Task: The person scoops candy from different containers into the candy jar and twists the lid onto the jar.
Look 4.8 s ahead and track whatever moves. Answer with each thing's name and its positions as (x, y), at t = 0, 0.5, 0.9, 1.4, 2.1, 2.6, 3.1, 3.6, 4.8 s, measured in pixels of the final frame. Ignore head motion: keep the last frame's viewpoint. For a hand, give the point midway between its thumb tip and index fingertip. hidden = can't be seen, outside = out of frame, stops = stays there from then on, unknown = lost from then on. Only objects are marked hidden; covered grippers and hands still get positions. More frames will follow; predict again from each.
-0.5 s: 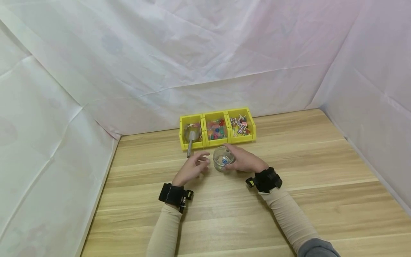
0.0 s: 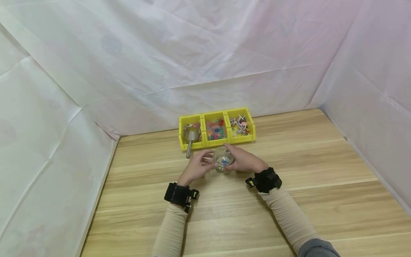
round white jar lid: hidden hidden hidden (242, 161) (242, 162) (242, 158) (242, 149) (242, 145) (233, 147)
left hand: (216, 158) (219, 158) (221, 158) (223, 158) stops
right hand: (223, 157) (224, 156) (228, 157) (237, 162) (240, 165) (239, 157) (239, 148) (240, 140) (232, 145)

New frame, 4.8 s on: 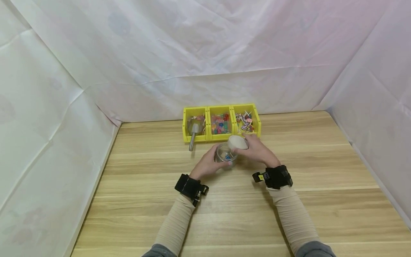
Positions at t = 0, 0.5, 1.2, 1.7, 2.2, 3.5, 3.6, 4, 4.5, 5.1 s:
round white jar lid: (238, 143) (234, 145) (230, 147) (228, 149) hidden (227, 150) stops
right hand: (237, 141) (231, 145) (227, 148) (226, 149) unknown

